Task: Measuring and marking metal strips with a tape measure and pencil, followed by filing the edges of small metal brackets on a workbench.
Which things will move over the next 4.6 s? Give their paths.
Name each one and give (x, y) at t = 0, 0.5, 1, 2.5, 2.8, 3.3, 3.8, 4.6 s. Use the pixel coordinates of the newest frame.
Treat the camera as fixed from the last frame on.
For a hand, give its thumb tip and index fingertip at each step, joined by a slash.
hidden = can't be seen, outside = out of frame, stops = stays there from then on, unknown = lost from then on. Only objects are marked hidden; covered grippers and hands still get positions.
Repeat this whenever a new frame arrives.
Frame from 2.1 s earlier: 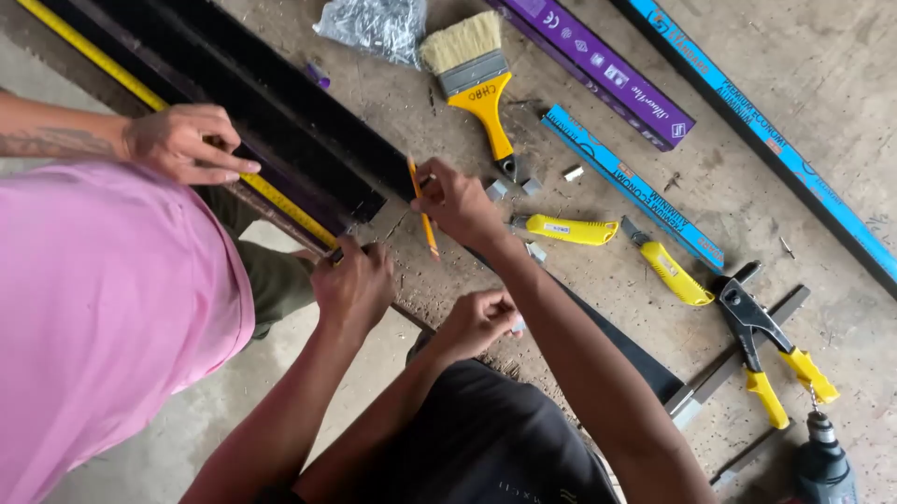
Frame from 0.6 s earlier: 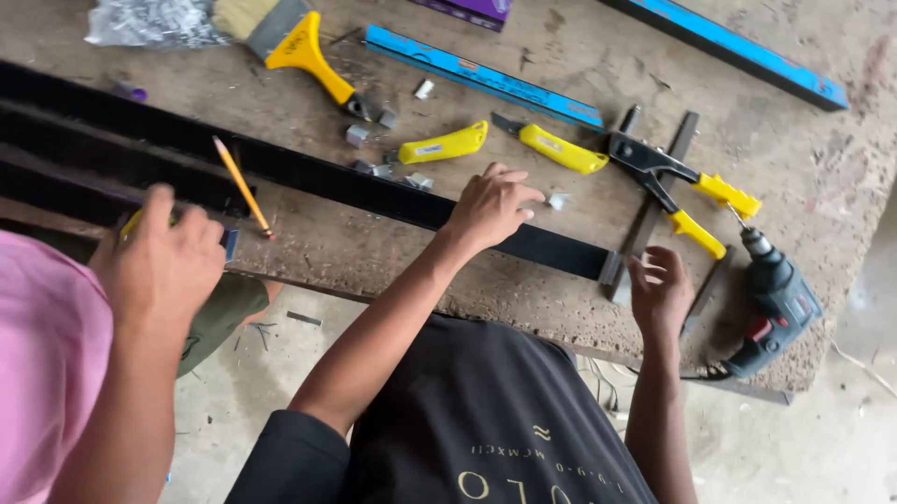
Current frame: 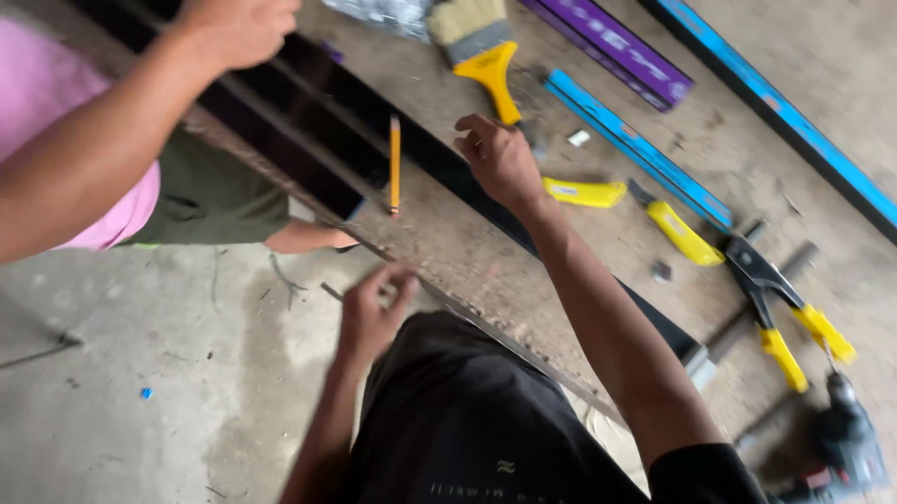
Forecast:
yellow pencil: (394, 165) (417, 207) (432, 308) outside outside hidden hidden (575, 398)
steel try square: hidden hidden hidden hidden hidden outside outside (520, 364)
left hand: (417, 284)/(415, 273) (294, 173)/(306, 161) outside outside outside outside outside outside
right hand: (456, 146)/(455, 130) (424, 228)/(422, 228) (409, 319)/(413, 310) outside outside outside outside (547, 399)/(558, 395)

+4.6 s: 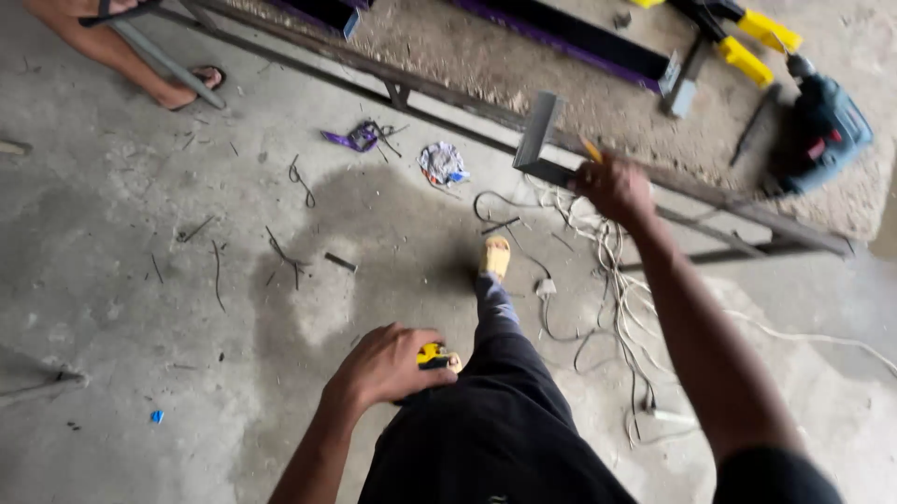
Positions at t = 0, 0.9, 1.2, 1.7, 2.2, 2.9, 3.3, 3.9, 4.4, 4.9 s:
yellow pencil: (596, 155) (401, 94) (344, 50) outside (359, 44) (380, 46) (384, 46) (414, 48) outside (364, 38)
yellow and black tape measure: (435, 358) (383, 26) (315, 29) outside (296, 9) outside outside outside outside outside
steel try square: (537, 151) (546, 107) stops
left hand: (455, 379)/(439, 358) (378, 10)/outside (309, 27)/outside outside (276, 4)/outside outside outside outside/(308, 6) (290, 2)/(310, 6) (312, 21)/(311, 10)
right hand: (572, 193)/(581, 192) (411, 62)/(399, 76) (340, 37)/(348, 46) outside (349, 34)/(353, 42) (352, 43)/(357, 54) (352, 47)/(361, 59) (381, 59)/(401, 51) outside/(343, 14) (353, 21)/(357, 48)

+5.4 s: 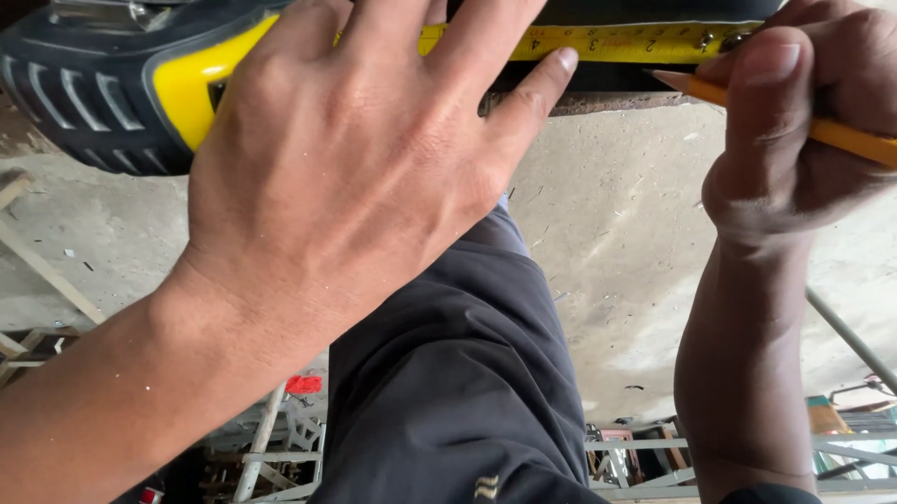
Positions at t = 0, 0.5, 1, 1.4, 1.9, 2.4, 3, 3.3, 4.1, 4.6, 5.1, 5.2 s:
yellow pencil: (827, 132) (817, 136) (832, 153) (872, 190) (874, 189) (821, 162) (896, 111) outside hidden hidden outside outside
yellow and black tape measure: (133, 87) (132, 92) (140, 76) (119, 76) (118, 80) (110, 68) outside hidden hidden hidden hidden hidden
left hand: (569, 60)/outside (568, 59)/(500, 8) (564, 61)/outside (437, 100)/(544, 49) (431, 104)/(537, 57) (399, 79)/(538, 48) (306, 50)/outside unknown
right hand: (780, 36)/(732, 73) (766, 35)/(729, 72) (748, 35)/(701, 59) (737, 48)/(694, 110) (727, 50)/(699, 126) (807, 16)/outside outside outside unknown

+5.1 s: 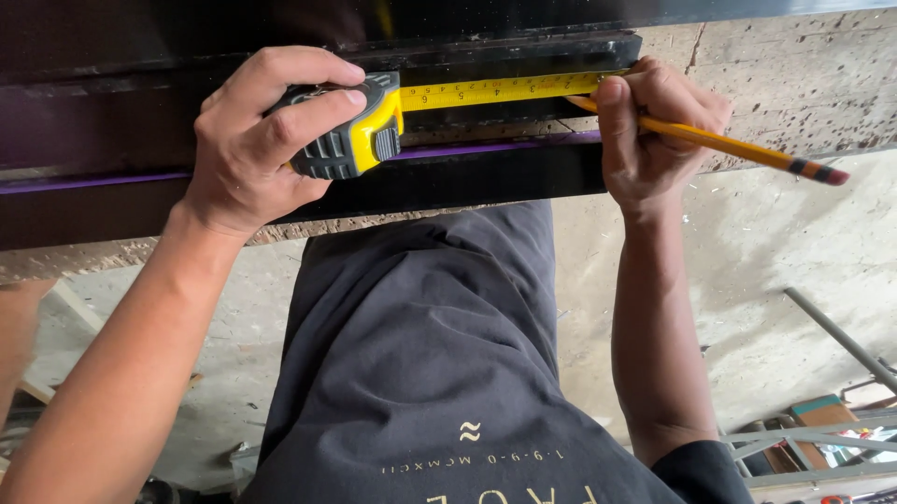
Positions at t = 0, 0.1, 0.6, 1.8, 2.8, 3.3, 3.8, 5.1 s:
yellow pencil: (708, 139) (706, 139) (697, 142) (691, 144) (826, 299) outside (665, 294) (587, 241)
yellow and black tape measure: (346, 127) (347, 126) (341, 130) (339, 135) outside outside hidden hidden
steel try square: outside outside outside outside outside outside (477, 226) (533, 155)
black metal strip with purple edge: (161, 210) (161, 210) (161, 210) (161, 210) (161, 210) (396, 239) (255, 258) (294, 222)
left hand: (363, 108)/(355, 98) (362, 111)/(354, 98) (357, 119)/(352, 107) (345, 116)/(356, 133) outside (716, 220)/(697, 165) (472, 319)/(474, 252) (489, 214)/(520, 194)
right hand: (614, 78)/(627, 125) (609, 79)/(622, 124) (604, 80)/(621, 132) (603, 81)/(610, 128) (896, 235)/(883, 206) (877, 204)/outside (582, 270)/(637, 216) (535, 221)/(578, 190)

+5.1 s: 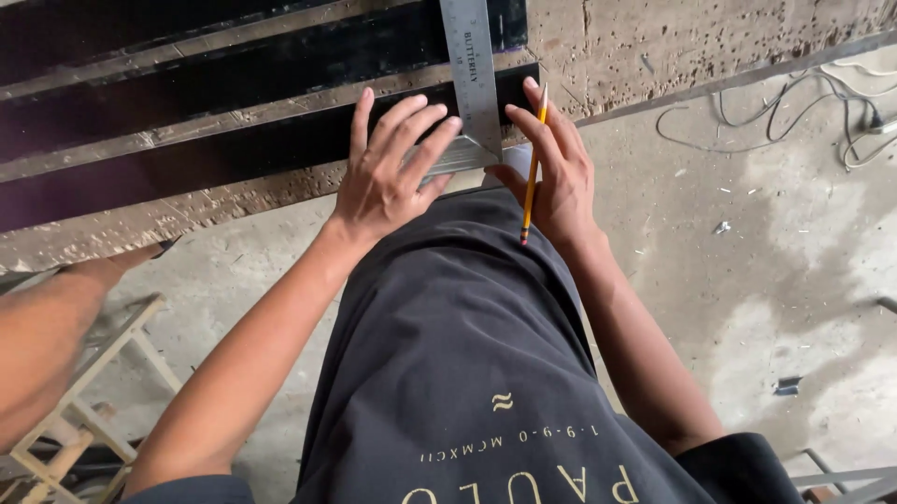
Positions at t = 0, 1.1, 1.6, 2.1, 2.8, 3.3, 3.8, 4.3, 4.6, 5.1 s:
yellow pencil: (534, 165) (550, 197) (577, 154) (558, 175) (534, 201) (533, 196) stops
steel try square: (474, 98) (471, 129) (470, 135) (463, 138) (468, 140) stops
black metal strip with purple edge: (259, 147) (285, 156) (285, 158) (287, 159) (299, 163) stops
left hand: (450, 164)/(460, 125) (457, 192)/(473, 147) (461, 192)/(470, 146) (461, 198)/(465, 147) (449, 190)/(468, 147) (450, 186)/(469, 146) (458, 192)/(470, 146) stops
right hand: (486, 157)/(509, 112) (521, 163)/(539, 133) (547, 115)/(572, 93) unknown

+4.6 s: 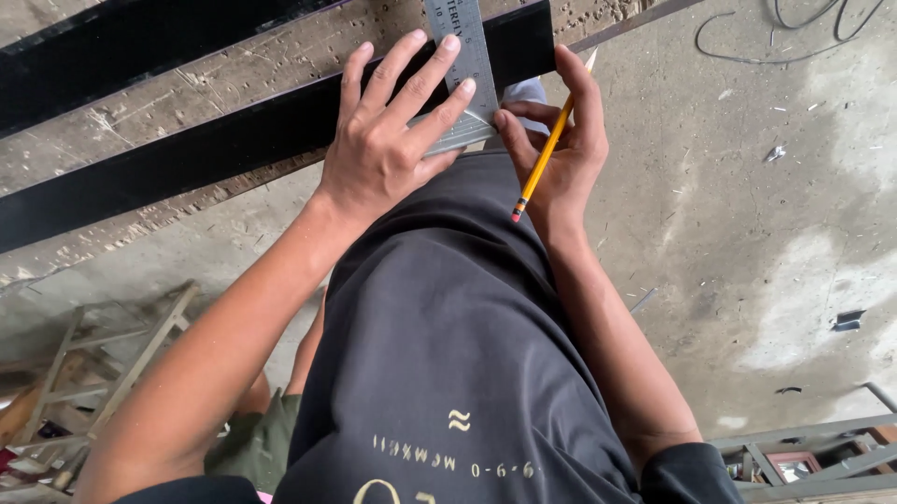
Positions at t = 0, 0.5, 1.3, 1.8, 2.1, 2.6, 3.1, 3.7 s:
yellow pencil: (551, 140) (550, 139) (570, 85) (575, 162) (570, 82) (574, 93) (695, 139) (561, 85)
steel try square: (465, 76) (466, 75) (467, 78) (468, 71) (469, 77) (468, 78) (435, 66) outside
black metal strip with purple edge: (266, 132) (264, 132) (250, 144) (250, 140) (256, 141) (252, 141) (252, 130) (193, 162)
left hand: (459, 146)/(466, 89) (459, 150)/(467, 90) (461, 144)/(464, 91) (454, 145)/(463, 91) (472, 140)/(466, 91) (473, 139)/(465, 89) (439, 159)/(435, 88) (397, 6)/outside
right hand: (498, 110)/(558, 57) (499, 110)/(558, 56) (509, 38)/(503, 46) (516, 127)/(512, 132) (509, 31)/(499, 43) (508, 52)/(500, 64) (665, 74)/(632, 68) (503, 53)/(536, 27)

